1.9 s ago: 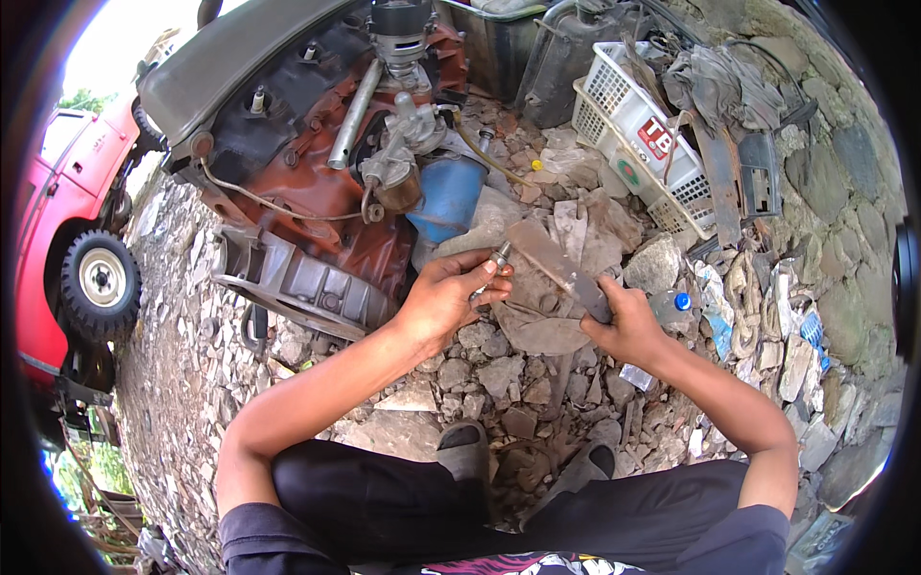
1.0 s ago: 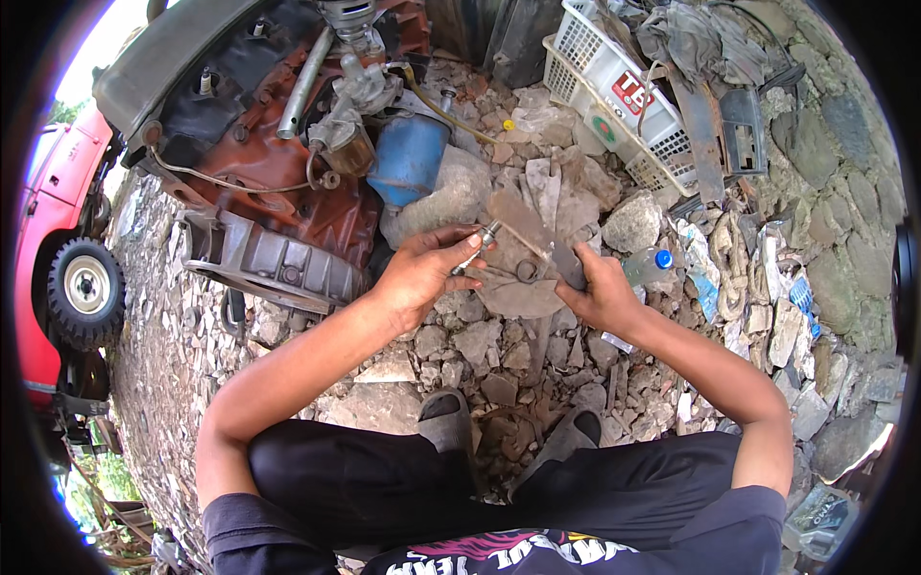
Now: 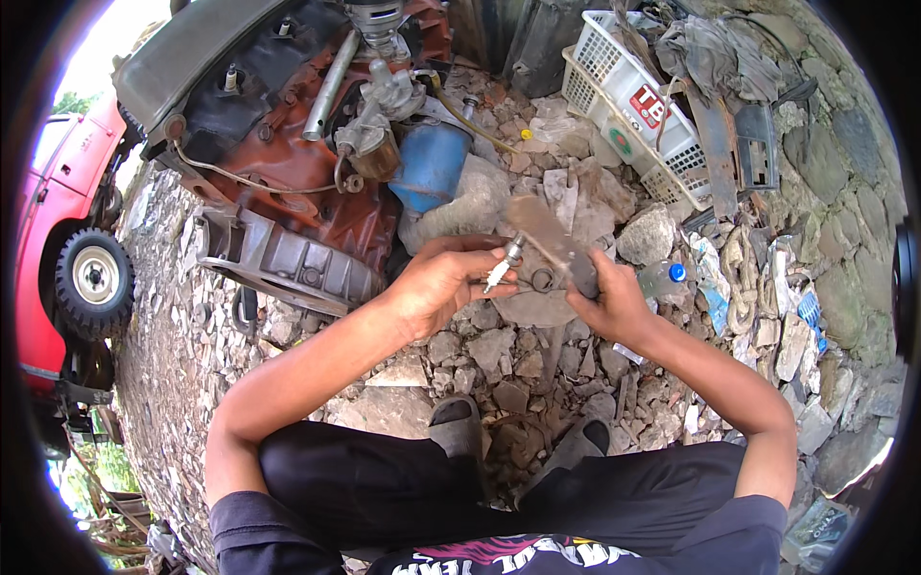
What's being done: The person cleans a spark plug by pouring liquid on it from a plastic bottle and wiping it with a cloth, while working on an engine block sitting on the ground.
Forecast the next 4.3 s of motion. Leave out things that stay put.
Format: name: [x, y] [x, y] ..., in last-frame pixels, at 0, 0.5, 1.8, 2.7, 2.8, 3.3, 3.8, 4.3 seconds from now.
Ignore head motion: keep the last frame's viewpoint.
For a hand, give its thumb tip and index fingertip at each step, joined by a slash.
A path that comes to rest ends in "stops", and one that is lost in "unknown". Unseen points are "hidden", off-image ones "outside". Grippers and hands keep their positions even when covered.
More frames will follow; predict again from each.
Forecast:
spark plug: [505, 263] [497, 265] [489, 251] [491, 243] [484, 240] [484, 227] [476, 245] [481, 237]
wooden-handled wire brush: [554, 246] [541, 247] [539, 235] [555, 226] [544, 243] [562, 242] stops
left hand: [498, 245]/[508, 249] [497, 238]/[509, 240] [479, 229]/[497, 236] [490, 246]/[490, 233] [489, 246]/[488, 230] [488, 241]/[483, 220] [484, 256]/[483, 234] [474, 237]/[483, 235]
right hand: [568, 297]/[580, 266] [566, 291]/[577, 259] [564, 285]/[575, 258] [565, 273]/[567, 256] [564, 281]/[563, 261] [582, 275]/[580, 259] [578, 278]/[575, 259] [560, 284]/[565, 271]

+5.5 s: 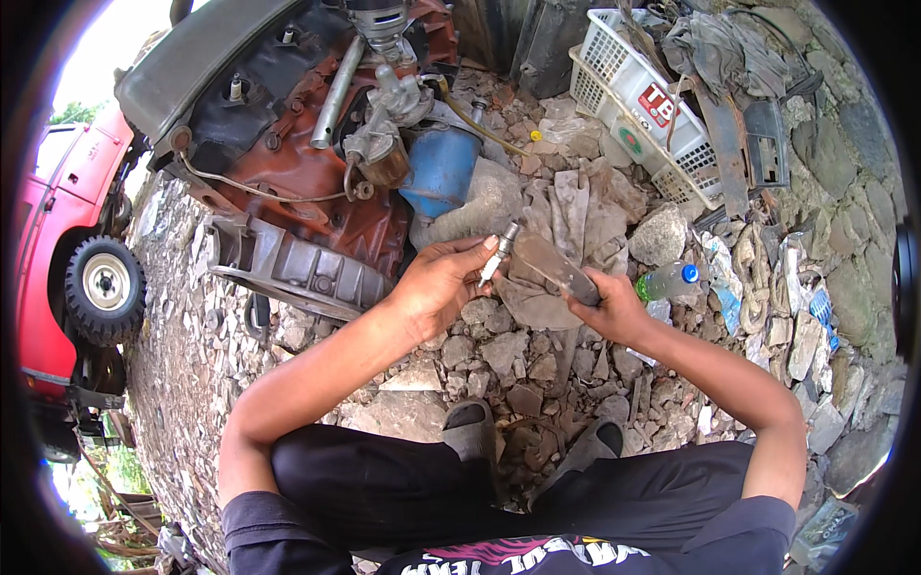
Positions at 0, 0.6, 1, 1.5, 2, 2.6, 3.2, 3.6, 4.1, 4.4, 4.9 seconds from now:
spark plug: [499, 253] [500, 248] [501, 266] [507, 251] [521, 246] [500, 230] [512, 238] [508, 253] [496, 259] [490, 247] [485, 244]
wooden-handled wire brush: [555, 267] [593, 259] [553, 249] [566, 264] [580, 262] [586, 254] [561, 247] [552, 256] [553, 253] [569, 252] [577, 242]
left hand: [489, 240]/[505, 250] [489, 234]/[505, 246] [502, 247]/[515, 252] [504, 240]/[519, 263] [516, 251]/[526, 254] [507, 241]/[502, 220] [513, 243]/[513, 232] [501, 240]/[509, 246] [487, 237]/[500, 254] [480, 232]/[495, 251] [476, 228]/[495, 247]
right hand: [569, 302]/[570, 286] [589, 300]/[589, 288] [570, 294]/[570, 281] [575, 302]/[577, 288] [582, 295]/[583, 280] [583, 296]/[585, 281] [567, 296]/[568, 278] [565, 298]/[570, 272] [565, 293]/[568, 274] [573, 294]/[579, 277] [582, 281]/[584, 265]

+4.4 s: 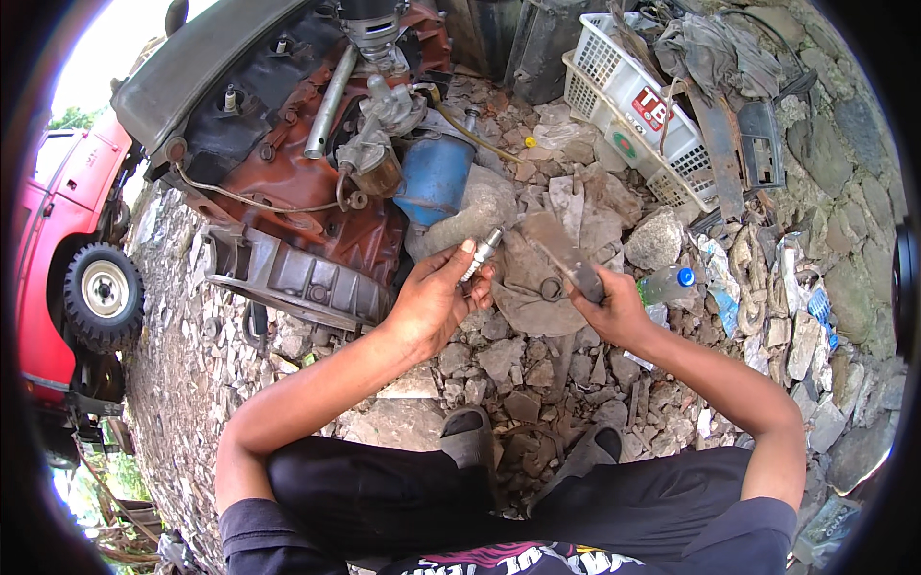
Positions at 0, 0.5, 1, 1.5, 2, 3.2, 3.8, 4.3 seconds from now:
spark plug: [482, 254] [478, 251] [477, 262] [485, 263] [480, 269] [478, 262] [479, 276] [484, 267]
wooden-handled wire brush: [563, 257] [572, 247] [542, 258] [538, 254] [534, 266] [552, 265] [537, 277] [542, 279]
left hand: [471, 239]/[488, 257] [468, 235]/[487, 253] [469, 240]/[496, 268] [474, 236]/[500, 271] [473, 235]/[494, 280] [464, 240]/[479, 286] [474, 242]/[483, 296] [471, 244]/[483, 294]
right hand: [567, 299]/[573, 282] [576, 286]/[578, 270] [560, 297]/[562, 275] [556, 295]/[560, 275] [550, 303]/[552, 281] [563, 307]/[569, 286] [548, 303]/[551, 279] [549, 314]/[550, 295]

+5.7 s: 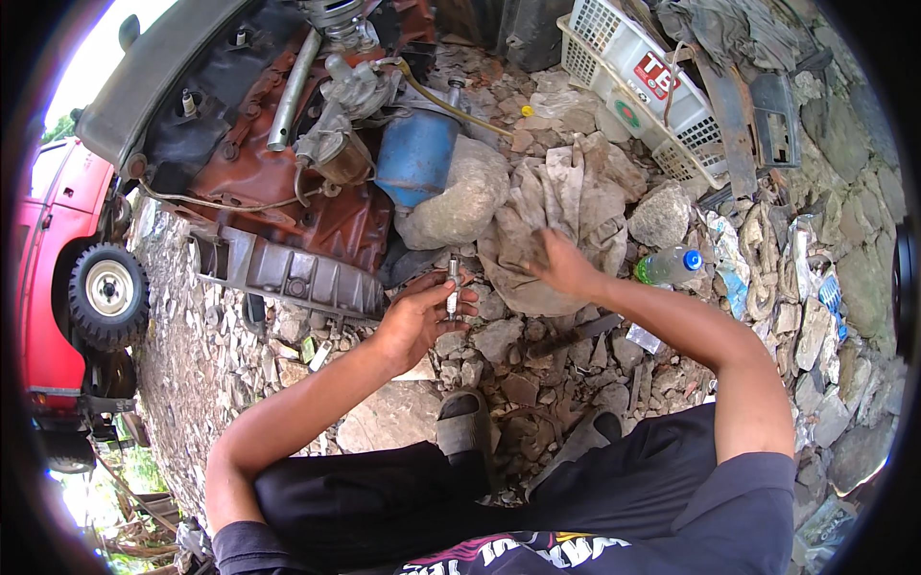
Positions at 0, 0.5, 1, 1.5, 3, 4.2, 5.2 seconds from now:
spark plug: [453, 285] [426, 273] [446, 246] hidden hidden [652, 200] [626, 186]
dirty beige cloth: [540, 270] [532, 266] [544, 227] [526, 199] [609, 188] [662, 173] [655, 182]
left hand: [449, 278]/[464, 279] [413, 247]/[445, 260] [432, 224]/[466, 231] [476, 162]/[517, 170] [598, 175]/[606, 163] [663, 213]/[636, 184] [639, 222]/[633, 195]
right hand: [527, 265]/[535, 236] [521, 224]/[530, 223] [593, 170]/[574, 171] [514, 198]/[511, 167] [620, 217]/[628, 180] [674, 179]/[662, 169] [645, 173]/[652, 162]

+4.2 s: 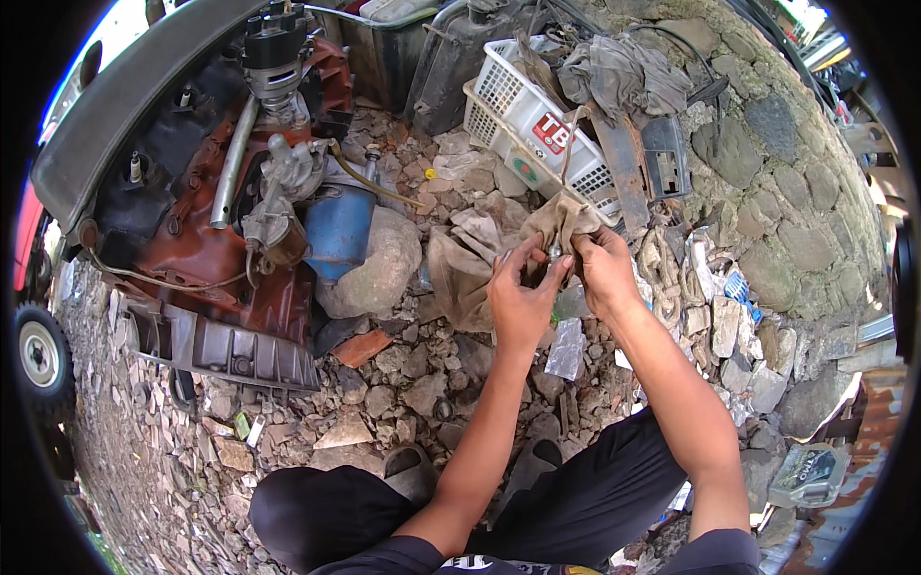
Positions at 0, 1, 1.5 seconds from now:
spark plug: [554, 252] [530, 243] [518, 239]
dirty beige cloth: [561, 226] [556, 235] [559, 245]
left hand: [565, 261]/[539, 240] [545, 272]/[536, 248] [509, 244]/[514, 236]
right hand: [573, 229]/[561, 222] [546, 229]/[552, 218] [572, 220]/[559, 212]

